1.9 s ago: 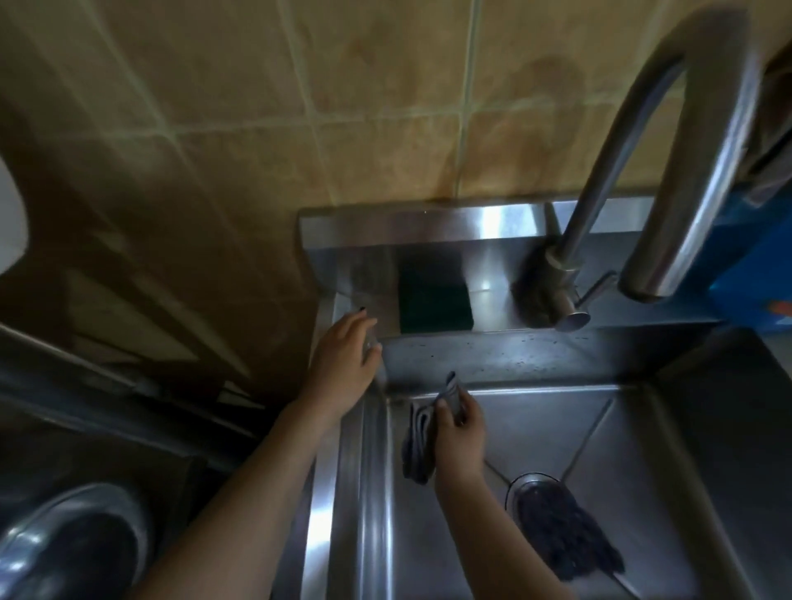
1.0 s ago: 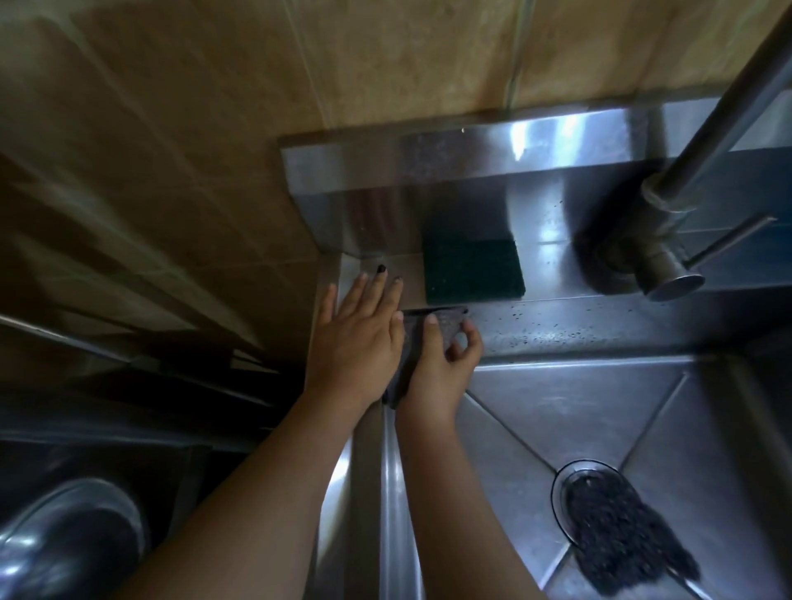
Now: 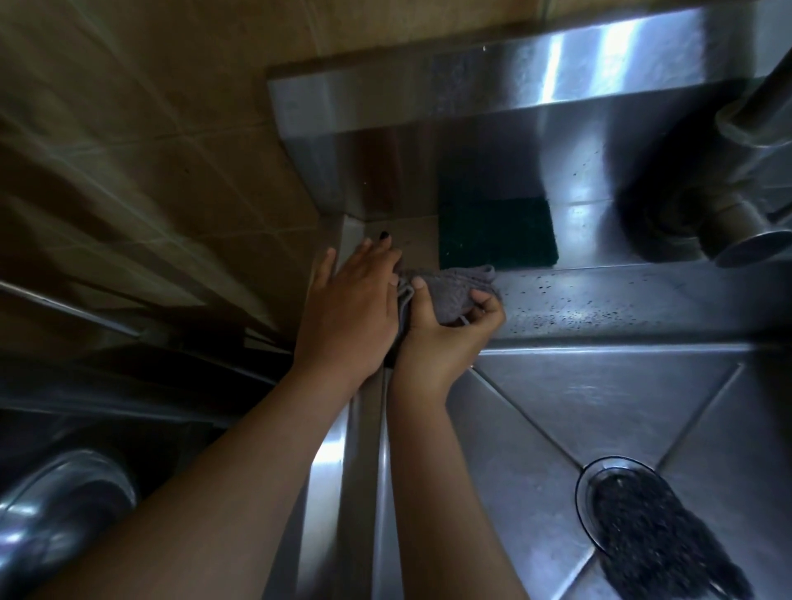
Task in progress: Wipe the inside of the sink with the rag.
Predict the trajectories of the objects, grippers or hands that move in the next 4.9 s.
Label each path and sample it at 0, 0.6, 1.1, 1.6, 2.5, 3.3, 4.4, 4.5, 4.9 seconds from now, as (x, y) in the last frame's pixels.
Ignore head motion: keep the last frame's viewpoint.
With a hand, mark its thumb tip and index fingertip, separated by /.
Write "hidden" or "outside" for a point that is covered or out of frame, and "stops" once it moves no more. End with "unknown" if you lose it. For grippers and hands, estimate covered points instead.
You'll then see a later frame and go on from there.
gray rag: (443, 301) (446, 334) (446, 354) (447, 309) (447, 317) (441, 364) (570, 415) (575, 408) (540, 334)
left hand: (387, 267)/(394, 235) (397, 271)/(396, 233) (405, 275)/(398, 235) (405, 272)/(399, 234) (403, 268)/(400, 236) (411, 269)/(402, 236) (471, 337)/(472, 355) (462, 336)/(462, 359) (443, 286)/(432, 311)
right hand: (417, 278)/(466, 286) (434, 317)/(471, 322) (438, 340)/(472, 344) (421, 288)/(467, 300) (421, 299)/(465, 306) (435, 348)/(468, 346) (548, 397)/(598, 395) (561, 385)/(611, 387) (534, 315)/(580, 316)

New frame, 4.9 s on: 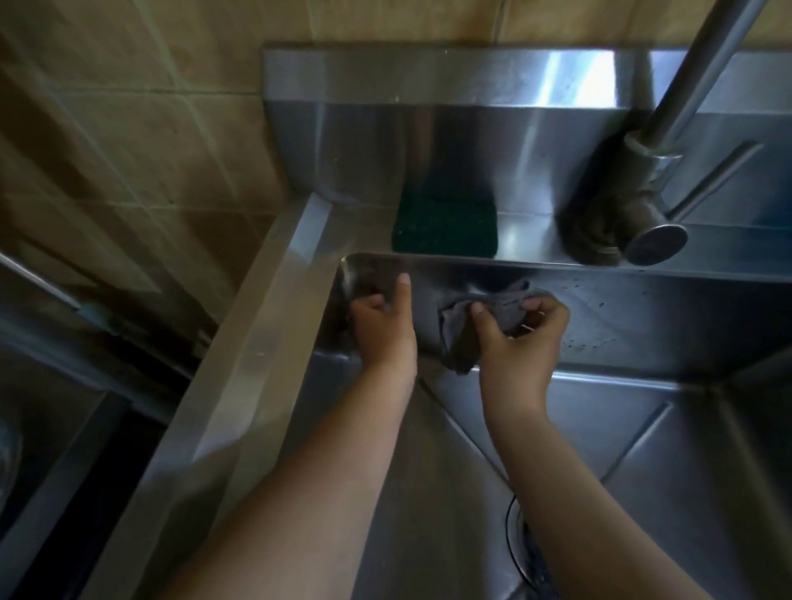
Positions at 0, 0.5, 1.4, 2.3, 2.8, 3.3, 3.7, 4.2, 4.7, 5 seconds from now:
gray rag: (480, 320) (455, 290) (451, 326) (451, 322) (452, 286) (454, 321) (457, 360) (471, 343) (517, 307) (517, 296)
left hand: (398, 276)/(384, 301) (403, 273)/(390, 297) (403, 270)/(391, 298) (406, 270)/(392, 297) (404, 269)/(395, 298) (406, 271)/(391, 300) (406, 274)/(393, 302) (407, 273)/(398, 302) (452, 273)/(444, 301) (454, 272)/(457, 302)
right hand: (476, 304)/(516, 303) (450, 265)/(494, 279) (441, 310)/(483, 321) (451, 299)/(487, 312) (449, 258)/(495, 278) (441, 309)/(478, 319) (449, 347)/(482, 351) (474, 322)/(515, 332) (523, 278)/(574, 291) (512, 274)/(570, 279)

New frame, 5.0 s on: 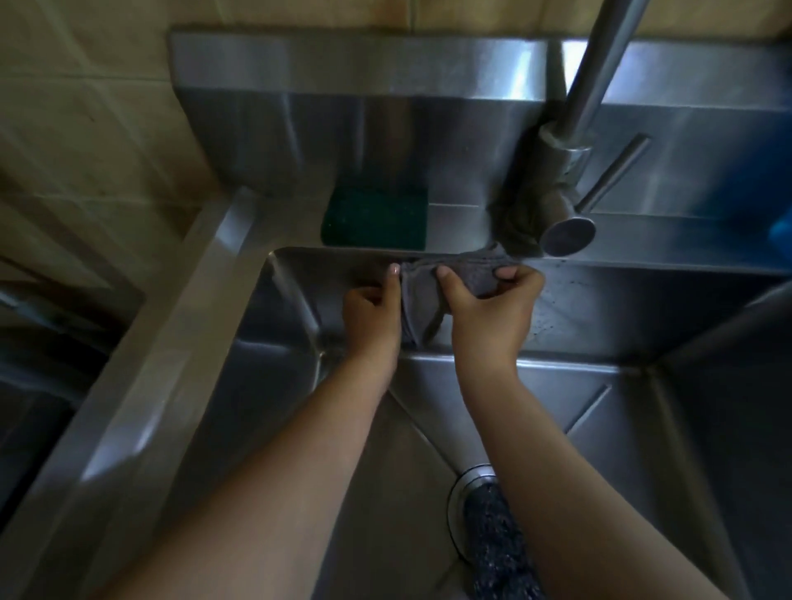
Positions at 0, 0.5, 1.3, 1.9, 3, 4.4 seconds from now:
gray rag: (445, 287) (444, 285) (431, 338) (436, 336) (431, 358) (740, 453)
left hand: (390, 263)/(394, 293) (385, 260)/(392, 287) (394, 262)/(393, 292) (395, 260)/(383, 300) (393, 259)/(384, 300) (606, 413)/(565, 398)
right hand: (440, 265)/(495, 270) (444, 257)/(494, 275) (429, 318)/(469, 324) (445, 313)/(483, 324) (437, 343)/(462, 335) (728, 413)/outside

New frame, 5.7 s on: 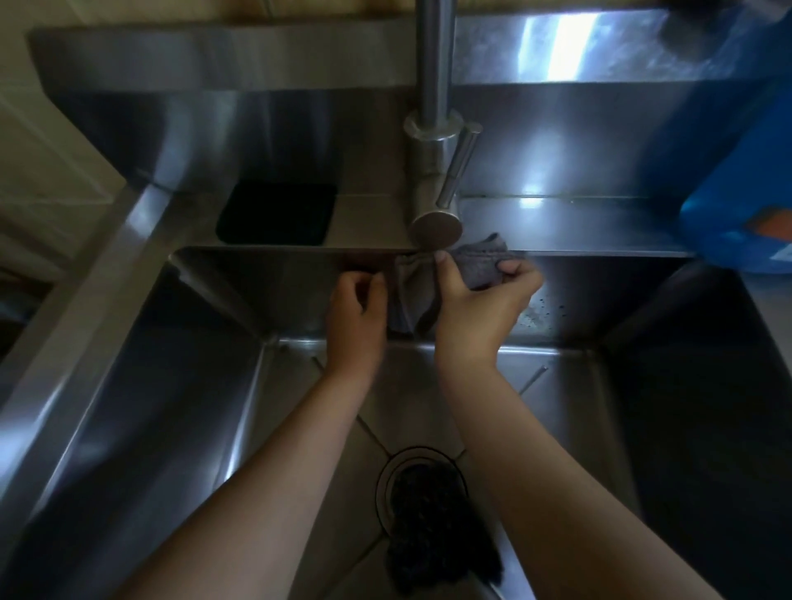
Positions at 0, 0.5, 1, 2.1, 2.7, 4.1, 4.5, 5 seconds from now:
gray rag: (439, 281) (440, 289) (431, 336) (431, 305) (423, 371) (548, 291) (531, 286) (499, 333)
left hand: (376, 277)/(377, 280) (389, 263)/(377, 282) (391, 263)/(376, 282) (392, 261)/(377, 281) (392, 258)/(375, 279) (474, 272)/(458, 277) (470, 264)/(454, 280) (473, 264)/(452, 279)
right hand: (439, 253)/(495, 265) (434, 269)/(484, 274) (427, 321)/(463, 322) (428, 280)/(471, 294) (422, 351)/(448, 340) (524, 278)/(571, 275) (517, 261)/(570, 271) (496, 309)/(537, 322)

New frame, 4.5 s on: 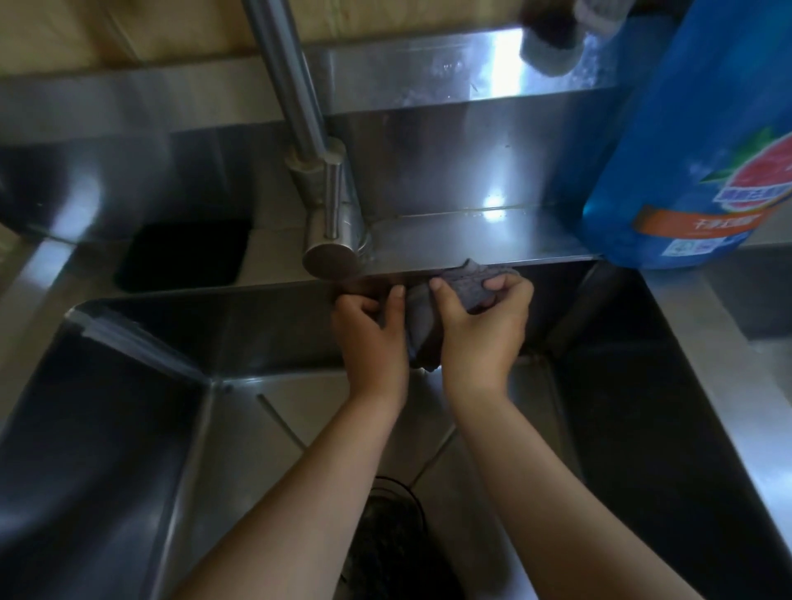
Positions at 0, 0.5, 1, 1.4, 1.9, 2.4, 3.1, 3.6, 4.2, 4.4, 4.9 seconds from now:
gray rag: (448, 303) (438, 350) (440, 365) (446, 304) (438, 333) (433, 371) (510, 363) (536, 286) (501, 333) (489, 357) (514, 329)
left hand: (392, 286)/(376, 305) (394, 286)/(376, 303) (393, 285)/(378, 304) (391, 287)/(377, 306) (393, 286)/(378, 305) (393, 282)/(380, 303) (457, 298)/(434, 300) (469, 272)/(439, 285) (471, 272)/(450, 290) stops
right hand: (433, 279)/(481, 285) (434, 325)/(472, 335) (441, 340)/(471, 345) (426, 283)/(472, 290) (421, 313)/(463, 323) (435, 345)/(460, 339) (524, 341)/(558, 325) (504, 272)/(550, 264) (492, 323)/(522, 318) (487, 340)/(514, 341) (523, 308)/(557, 304)

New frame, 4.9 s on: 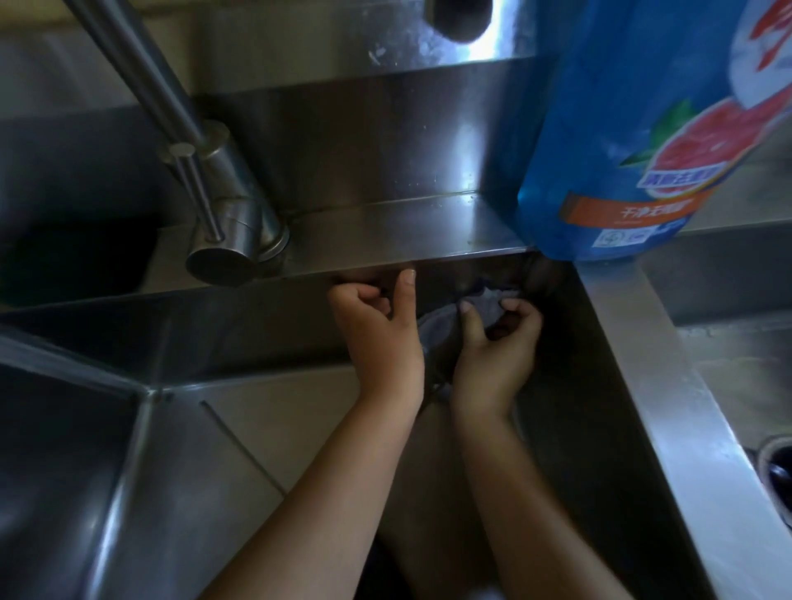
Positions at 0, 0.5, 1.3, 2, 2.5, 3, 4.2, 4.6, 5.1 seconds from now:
gray rag: (455, 325) (464, 300) (458, 339) (454, 336) (453, 306) (458, 233) (407, 248) (449, 249) (444, 254)
left hand: (401, 270)/(377, 290) (399, 272)/(380, 293) (402, 275)/(384, 297) (403, 276)/(386, 299) (382, 281)/(375, 295) (373, 268)/(351, 220) (387, 316)/(356, 216) (373, 326)/(349, 219) (380, 323)/(350, 218)
right hand: (465, 303)/(499, 298) (475, 271)/(512, 257) (471, 320)/(503, 311) (460, 320)/(489, 311) (461, 298)/(482, 247) (438, 265)/(456, 191) (365, 242)/(368, 205) (417, 262)/(431, 191) (426, 247)/(432, 189)

